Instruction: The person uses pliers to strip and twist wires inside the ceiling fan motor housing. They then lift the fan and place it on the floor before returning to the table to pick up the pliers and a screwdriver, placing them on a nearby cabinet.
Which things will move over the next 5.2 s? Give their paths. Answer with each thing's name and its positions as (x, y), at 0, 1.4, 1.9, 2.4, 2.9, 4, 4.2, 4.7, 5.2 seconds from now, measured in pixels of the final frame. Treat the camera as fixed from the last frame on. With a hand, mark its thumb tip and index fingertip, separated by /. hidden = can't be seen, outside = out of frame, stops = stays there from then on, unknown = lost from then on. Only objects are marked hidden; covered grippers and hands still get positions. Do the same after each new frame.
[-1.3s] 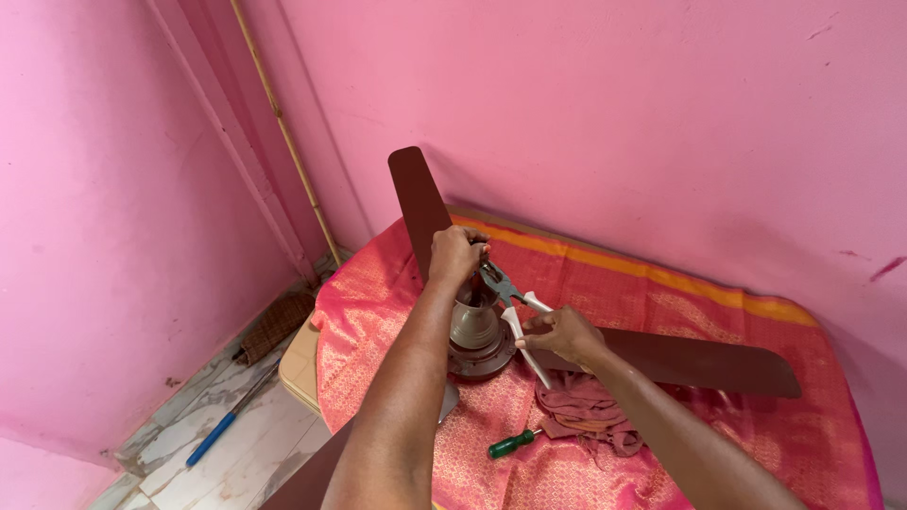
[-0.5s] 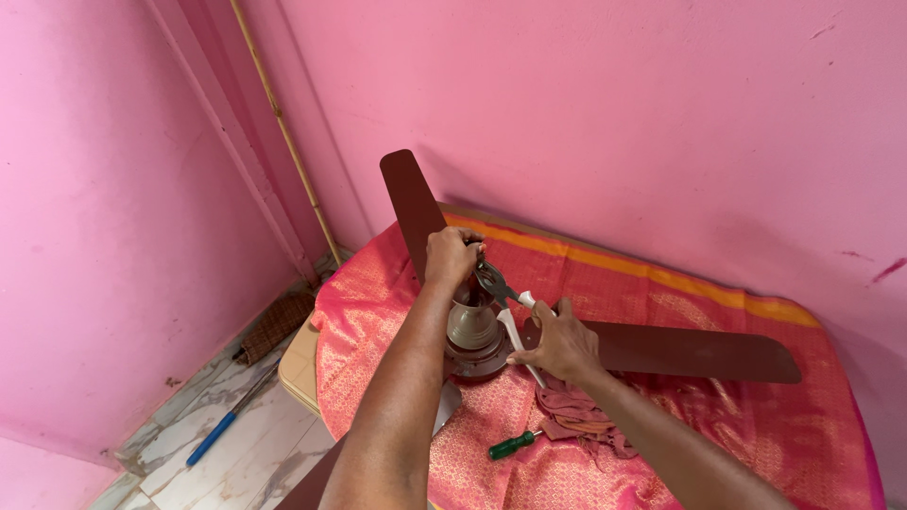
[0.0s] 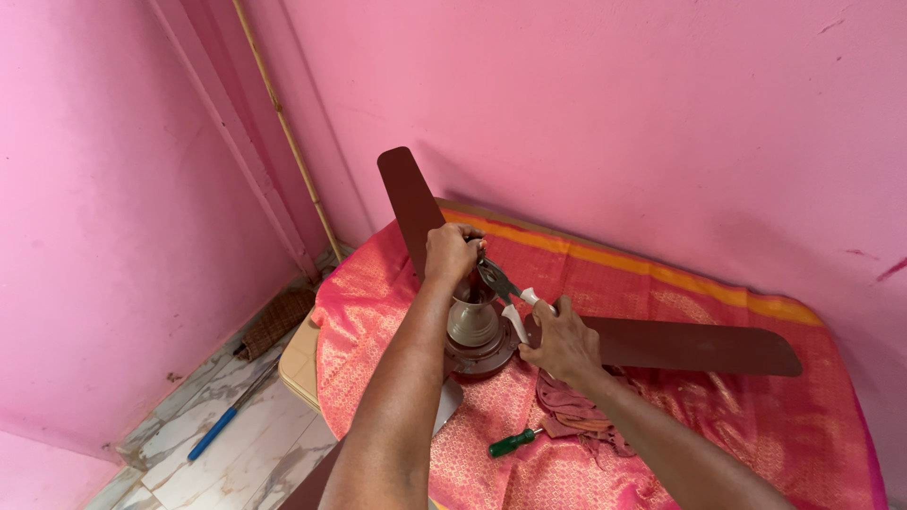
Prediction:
left hand: (481, 240)/(481, 233) (471, 244)/(469, 239) (474, 245)/(474, 240) (479, 244)/(478, 238) (483, 243)/(481, 237) (485, 244)/(484, 237) (484, 244)/(484, 237) (485, 243)/(483, 236) (464, 248)/(433, 231)
right hand: (522, 353)/(539, 314) (530, 324)/(512, 314) (534, 327)/(513, 320) (537, 349)/(545, 301) (518, 351)/(541, 294) (515, 343)/(543, 291) (512, 342)/(543, 296) (511, 334)/(546, 307) (522, 327)/(543, 322)

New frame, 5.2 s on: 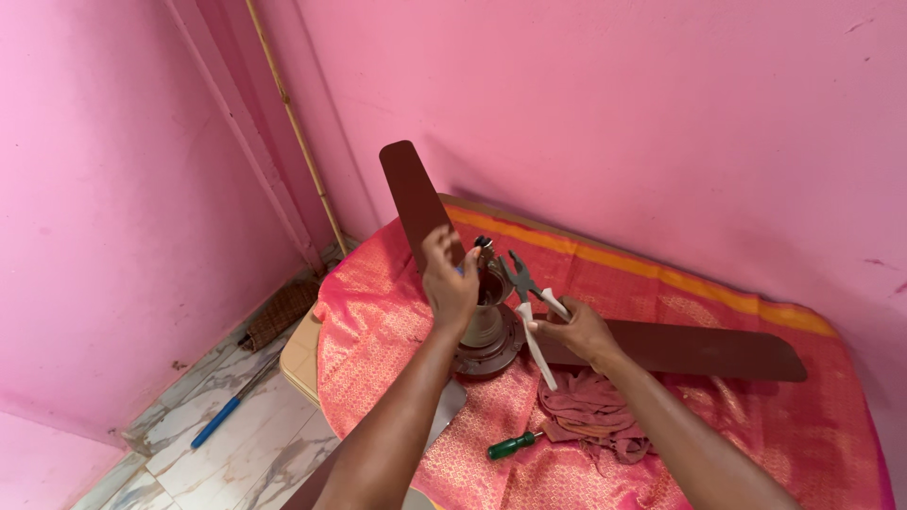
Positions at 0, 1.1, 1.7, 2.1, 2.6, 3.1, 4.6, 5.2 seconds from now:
left hand: (473, 245)/(443, 226) (480, 254)/(464, 247) (489, 240)/(492, 225) (492, 241)/(497, 228) (492, 242)/(496, 228) (487, 245)/(489, 232) (492, 243)/(489, 232) (495, 243)/(491, 233)
right hand: (529, 326)/(550, 321) (535, 344)/(544, 315) (534, 334)/(548, 322) (530, 330)/(546, 314) (538, 330)/(549, 316) (539, 330)/(548, 273) (546, 341)/(564, 281) (524, 340)/(546, 274)

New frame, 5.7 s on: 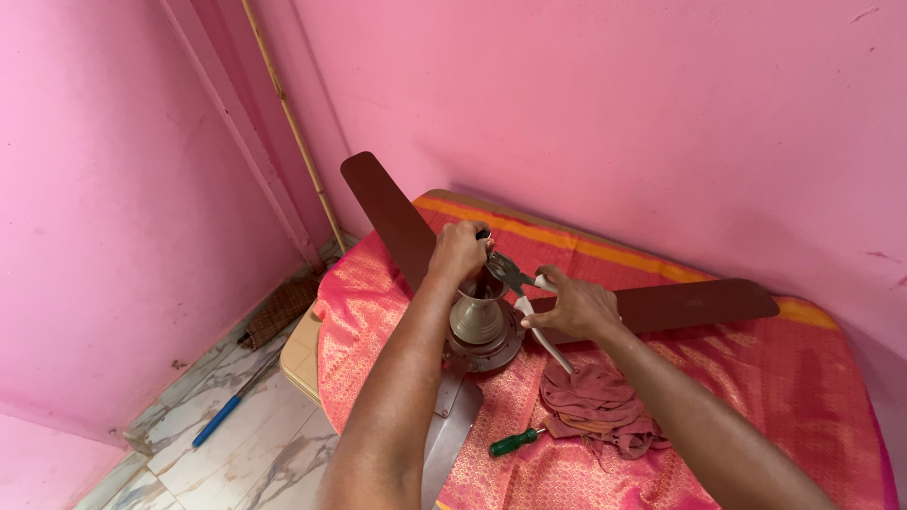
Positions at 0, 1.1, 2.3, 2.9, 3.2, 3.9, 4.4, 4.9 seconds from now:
white-handled pliers: (530, 295) (537, 292) (535, 289) (534, 286) (537, 287) (534, 307) (514, 336) (559, 319)
left hand: (491, 239)/(487, 229) (493, 241)/(491, 230) (482, 279)/(493, 254) (470, 273)/(497, 238) (467, 273)/(500, 235) (466, 268)/(499, 231) (491, 260)/(524, 232) (475, 264)/(504, 212)
right hand: (522, 329)/(542, 269) (524, 314)/(552, 285) (525, 322)/(550, 279) (531, 301)/(560, 280) (535, 309)/(565, 284) (534, 321)/(540, 327) (519, 332)/(523, 329) (558, 319)/(585, 303)

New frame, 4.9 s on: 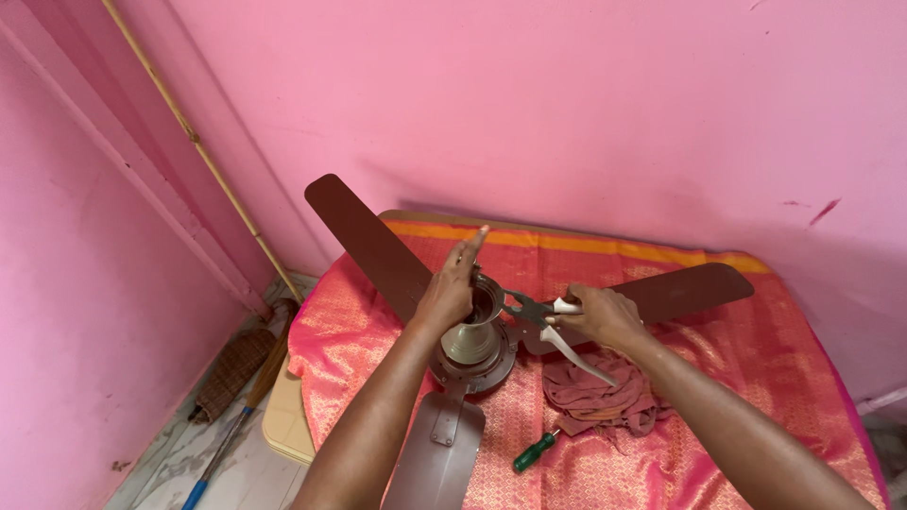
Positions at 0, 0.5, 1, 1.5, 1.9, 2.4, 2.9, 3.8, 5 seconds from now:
white-handled pliers: (551, 320) (537, 309) (514, 301) (502, 293) (511, 291) (517, 290) (521, 294) (529, 299) (525, 301)
left hand: (461, 282)/(482, 226) (520, 332)/(517, 329) (515, 325)/(516, 319) (501, 314)/(505, 313) (474, 302)/(481, 300) (466, 247)/(466, 233) (473, 247)/(473, 233) (474, 249)/(478, 233) (457, 296)/(484, 266)
right hand: (552, 321)/(571, 299) (534, 303)/(551, 309) (522, 292)/(533, 288) (516, 340)/(520, 277) (528, 337)/(527, 278) (535, 328)/(533, 272) (530, 332)/(534, 272) (535, 333)/(553, 309) (534, 330)/(546, 302)

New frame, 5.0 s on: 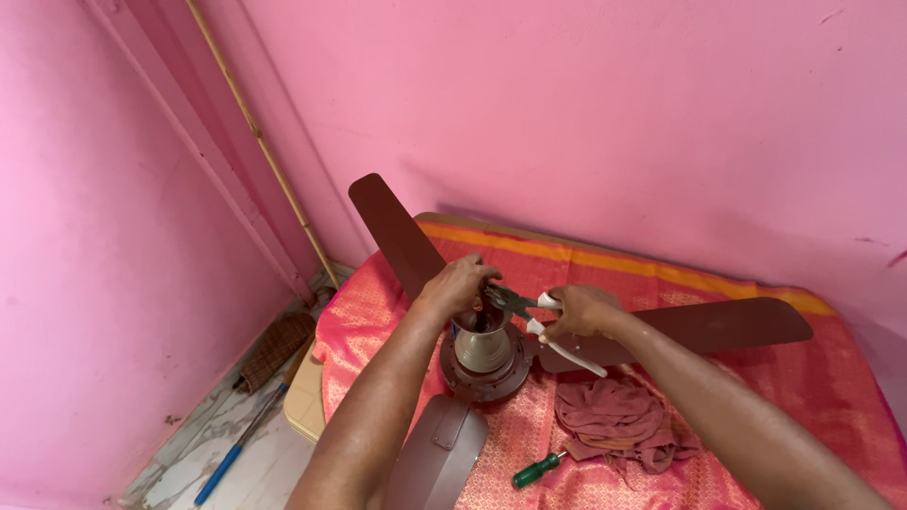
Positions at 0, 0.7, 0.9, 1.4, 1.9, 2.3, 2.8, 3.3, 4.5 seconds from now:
left hand: (471, 303)/(500, 276) (484, 299)/(497, 279) (482, 296)/(495, 280) (485, 294)/(494, 280) (482, 292)/(501, 269) (472, 303)/(513, 246) stops
right hand: (545, 345)/(560, 319) (539, 349)/(554, 305) (539, 355)/(555, 299) (540, 331)/(555, 296) (543, 317)/(558, 280) (543, 317)/(558, 292) (552, 323)/(560, 299) (556, 351)/(554, 315) (547, 347)/(541, 325)

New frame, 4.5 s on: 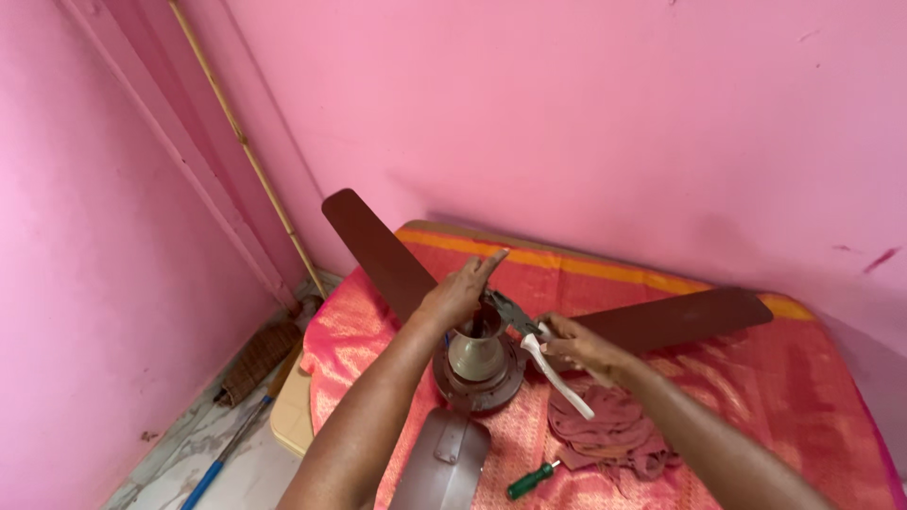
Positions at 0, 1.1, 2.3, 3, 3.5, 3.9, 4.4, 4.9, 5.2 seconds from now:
white-handled pliers: (534, 334) (540, 322) (539, 318) (544, 312) stops
left hand: (470, 301)/(501, 248) (472, 304)/(507, 270) (484, 306)/(498, 288) (486, 306)/(501, 281) (493, 310)/(509, 286) (493, 308)/(504, 282) (479, 316)/(506, 271) (474, 297)/(510, 243) (472, 298)/(507, 243)
right hand: (541, 351)/(535, 329) (537, 351)/(554, 319) (541, 342)/(553, 310) (541, 335)/(548, 287) (543, 331)/(554, 293) (541, 321)/(549, 279) (543, 311)/(566, 293) (544, 318)/(561, 294) (550, 327)/(563, 295)

